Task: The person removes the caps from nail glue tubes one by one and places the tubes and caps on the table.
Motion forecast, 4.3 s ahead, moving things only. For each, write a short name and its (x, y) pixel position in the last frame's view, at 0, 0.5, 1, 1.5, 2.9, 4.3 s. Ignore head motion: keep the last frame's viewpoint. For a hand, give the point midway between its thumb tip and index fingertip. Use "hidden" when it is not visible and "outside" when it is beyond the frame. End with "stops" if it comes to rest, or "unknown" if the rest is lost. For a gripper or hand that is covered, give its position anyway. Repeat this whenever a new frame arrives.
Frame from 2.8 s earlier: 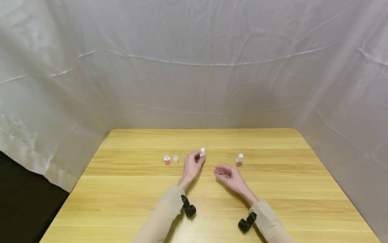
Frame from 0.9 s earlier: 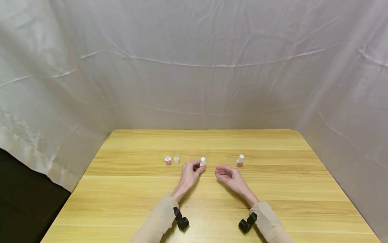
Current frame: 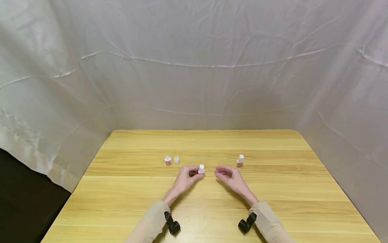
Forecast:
right hand: (217, 172) (213, 170) (208, 170) (203, 173) stops

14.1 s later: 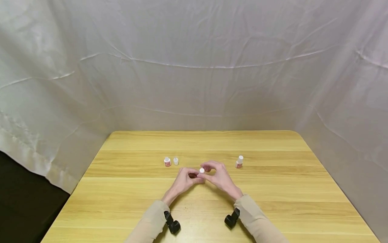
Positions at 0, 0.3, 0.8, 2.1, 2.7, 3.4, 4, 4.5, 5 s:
white nail glue cap with brush: (202, 171) (202, 171) (202, 170) (202, 170) (204, 169) (205, 167) (208, 164) (212, 161) (214, 161)
right hand: (201, 172) (201, 172) (201, 172) (202, 170) (203, 169) (205, 167) (208, 164) (213, 160) (214, 160)

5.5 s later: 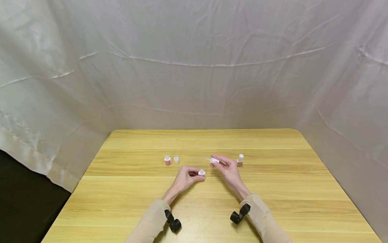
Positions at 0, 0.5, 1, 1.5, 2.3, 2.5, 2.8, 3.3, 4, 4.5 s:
nail glue tube with pink label: (201, 173) (201, 173) (200, 171) (198, 167) (197, 162) stops
white nail glue cap with brush: (214, 161) (215, 161) (213, 161) (210, 163) (207, 162) stops
left hand: (205, 176) (205, 175) (204, 172) (202, 169) (201, 163) (201, 162) (201, 161) (201, 160) stops
right hand: (214, 159) (215, 160) (214, 162) (211, 164) (208, 163) (207, 163) (206, 162) (206, 160) (207, 161) (210, 162)

